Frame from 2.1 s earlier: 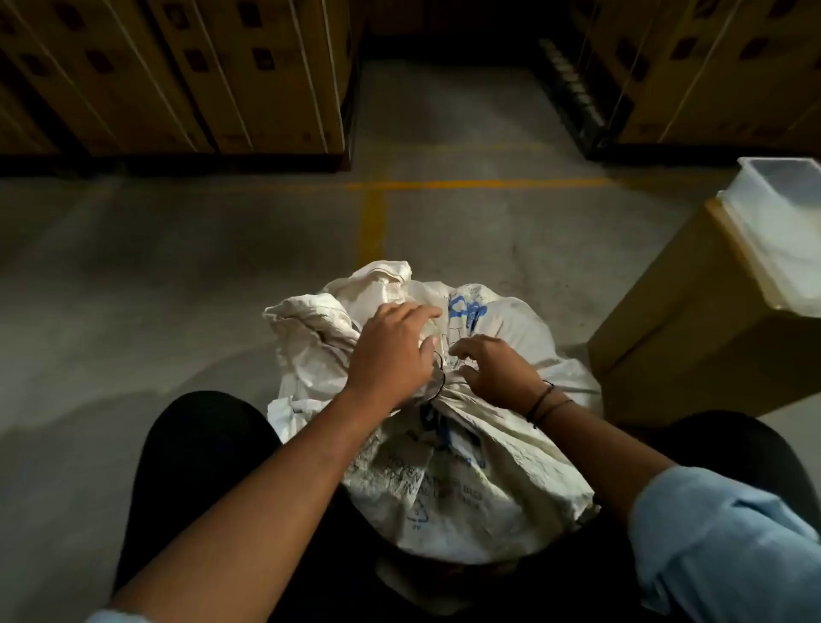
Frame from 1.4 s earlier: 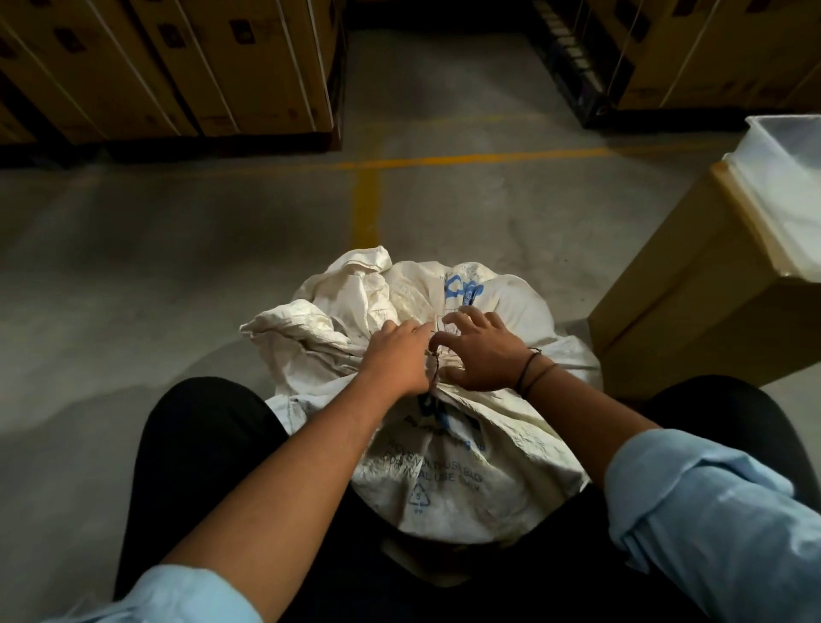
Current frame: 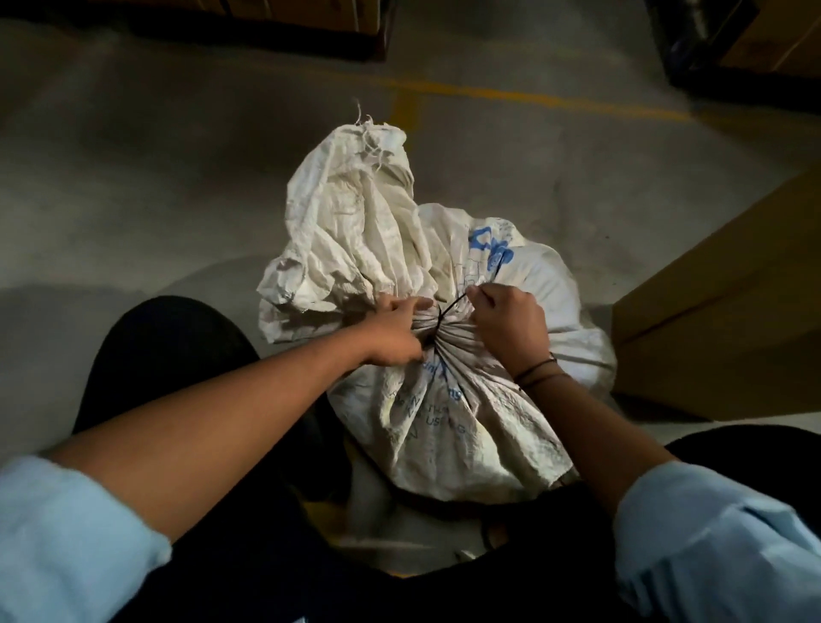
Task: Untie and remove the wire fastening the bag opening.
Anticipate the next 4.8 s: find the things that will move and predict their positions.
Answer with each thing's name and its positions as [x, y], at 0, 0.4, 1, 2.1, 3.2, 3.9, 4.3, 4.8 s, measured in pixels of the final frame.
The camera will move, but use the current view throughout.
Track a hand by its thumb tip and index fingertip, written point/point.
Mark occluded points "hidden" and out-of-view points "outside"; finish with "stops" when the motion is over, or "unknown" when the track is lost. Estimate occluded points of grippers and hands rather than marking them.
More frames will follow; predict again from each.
black wire tie: [449, 308] [435, 300] [429, 310] [424, 313] [443, 312] [436, 308] [430, 312] [429, 310]
left hand: [418, 357]/[427, 304] [443, 300]/[432, 295] [435, 292]/[400, 292] [431, 293]/[411, 295] [444, 294]/[453, 293] [429, 318]/[434, 309] [418, 307]/[423, 306] [429, 317]/[411, 308]
right hand: [473, 287]/[487, 319] [457, 271]/[463, 297] [441, 337]/[436, 325] [443, 344]/[429, 306] [458, 358]/[443, 325] [445, 364]/[436, 327] stops

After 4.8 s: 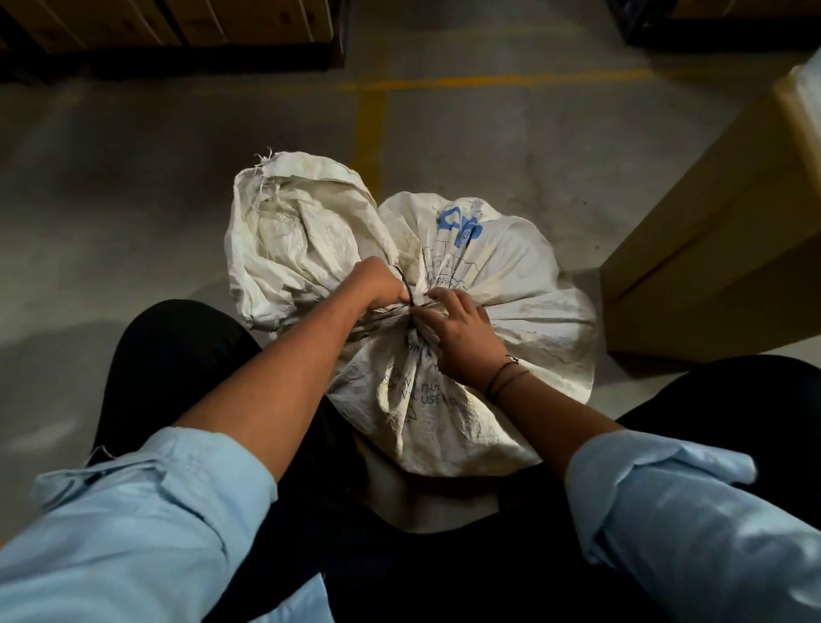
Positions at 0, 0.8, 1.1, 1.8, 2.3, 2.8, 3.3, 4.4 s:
left hand: [410, 300]/[394, 295] [395, 304]/[404, 302] [382, 310]/[409, 305] [396, 319]/[408, 283] [409, 311]/[410, 282] [405, 310]/[395, 280] [406, 318]/[392, 282] [411, 314]/[390, 271]
right hand: [435, 341]/[417, 309] [428, 338]/[418, 312] [432, 336]/[419, 315] [407, 322]/[410, 303] [412, 301]/[420, 301] [427, 307]/[408, 301] [411, 301]/[406, 296] [407, 304]/[416, 300]

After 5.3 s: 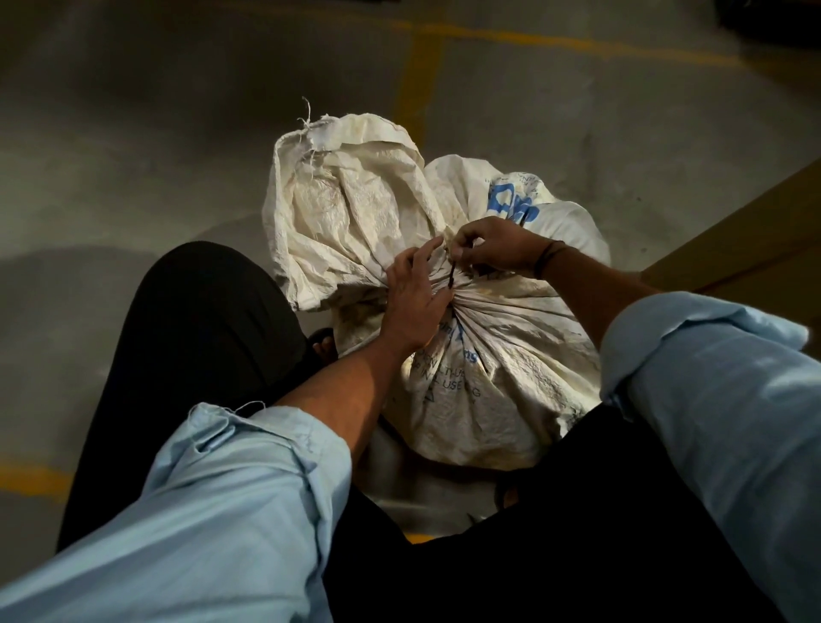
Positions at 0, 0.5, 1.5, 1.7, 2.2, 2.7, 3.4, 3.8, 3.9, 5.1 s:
white woven sack: [446, 298] [447, 298] [452, 298] [451, 303] [455, 307] [460, 307] [468, 308] stops
black wire tie: [453, 272] [452, 270] [457, 253] [453, 257] [463, 252] [487, 267] [525, 247] [633, 143] [687, 115] outside
left hand: [447, 291]/[438, 241] [446, 289]/[440, 240] [451, 287]/[440, 243] [446, 286]/[439, 243] [422, 293]/[443, 244] [466, 279]/[456, 256] [508, 251]/[493, 257] [589, 178]/[574, 181] [635, 151]/[616, 156] outside
right hand: [455, 255]/[454, 257] [454, 248]/[459, 250] [462, 238]/[465, 229] [454, 290]/[451, 280] [454, 284]/[448, 265] [500, 240]/[505, 237] [557, 194]/[578, 184] [592, 190]/[588, 197] [636, 166]/[626, 185] outside

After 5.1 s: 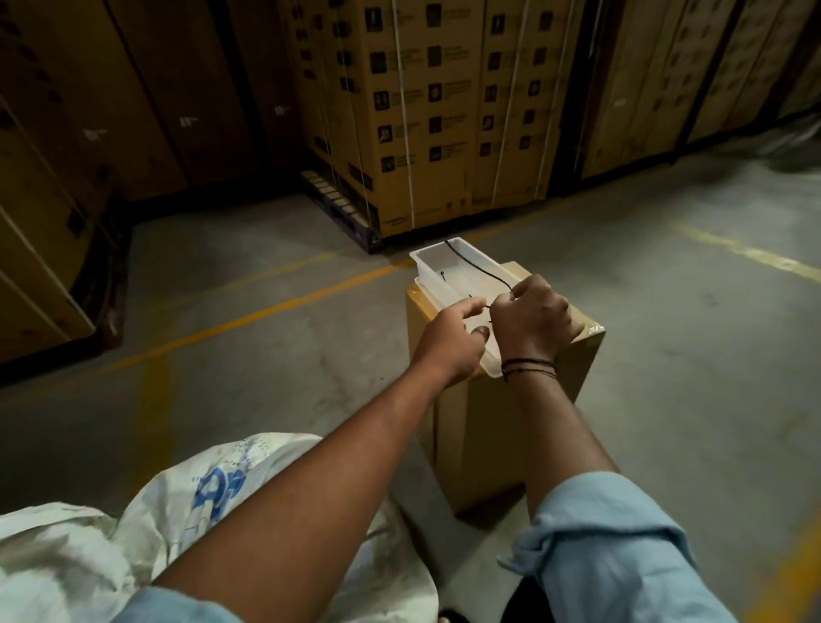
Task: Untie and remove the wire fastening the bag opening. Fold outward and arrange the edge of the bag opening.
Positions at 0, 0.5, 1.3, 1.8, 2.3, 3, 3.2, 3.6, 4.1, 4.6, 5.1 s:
white woven sack: [231, 533] [231, 533] [231, 533] [208, 603] [198, 616] outside [228, 610] [227, 613] outside outside [246, 618]
black wire tie: [488, 274] [464, 295] [423, 334] stops
left hand: [482, 328]/[482, 296] [469, 336]/[472, 298] [28, 598]/[33, 554] outside outside outside outside [61, 561]/[83, 511] [63, 584]/[79, 549] [93, 569]/[103, 511] [101, 590]/[89, 510]
right hand: [516, 294]/[517, 293] [506, 291]/[507, 294] [207, 479]/[206, 483] outside outside outside [25, 532]/[31, 518] [125, 497]/[37, 490] [142, 582]/[130, 553] [124, 537]/[107, 519] [149, 512]/[150, 462]

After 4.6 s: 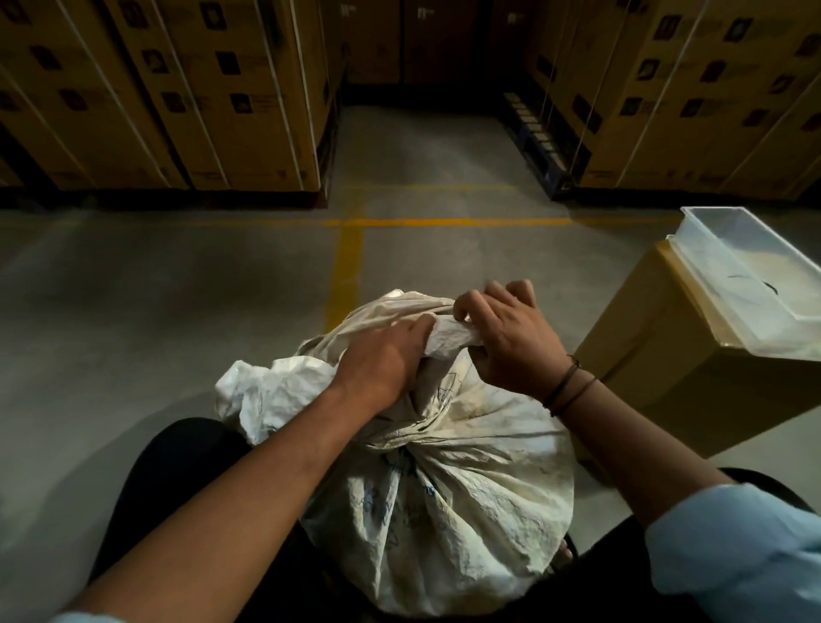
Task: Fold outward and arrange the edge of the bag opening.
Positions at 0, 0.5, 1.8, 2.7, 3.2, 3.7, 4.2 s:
left hand: [429, 346]/[439, 313] [453, 359]/[436, 308] [421, 354]/[433, 334] [463, 423]/[461, 356] [441, 417]/[448, 395] [443, 431]/[452, 358] [449, 388]/[455, 340]
right hand: [474, 333]/[465, 317] [471, 327]/[477, 294] [452, 389]/[430, 324] [465, 407]/[443, 327] [491, 431]/[456, 344] [489, 359]/[471, 330] [471, 373]/[462, 321]

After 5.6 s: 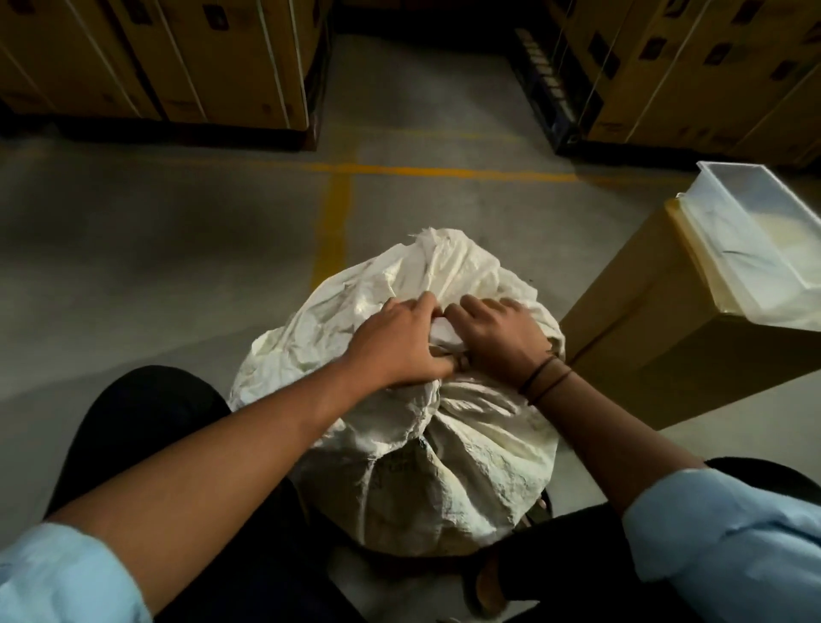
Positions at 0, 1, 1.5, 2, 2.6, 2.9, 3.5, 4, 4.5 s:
left hand: [456, 363]/[437, 317] [388, 338]/[398, 322] [415, 365]/[416, 314] [435, 371]/[415, 299] [435, 361]/[429, 300] [430, 386]/[430, 305] [438, 342]/[436, 329] [392, 360]/[427, 316] [411, 397]/[427, 320]
right hand: [443, 337]/[459, 317] [413, 395]/[406, 295] [440, 307]/[438, 293] [452, 332]/[433, 295] [444, 332]/[433, 277] [475, 327]/[468, 278] [441, 385]/[437, 302] [441, 393]/[449, 315] [487, 324]/[475, 311]

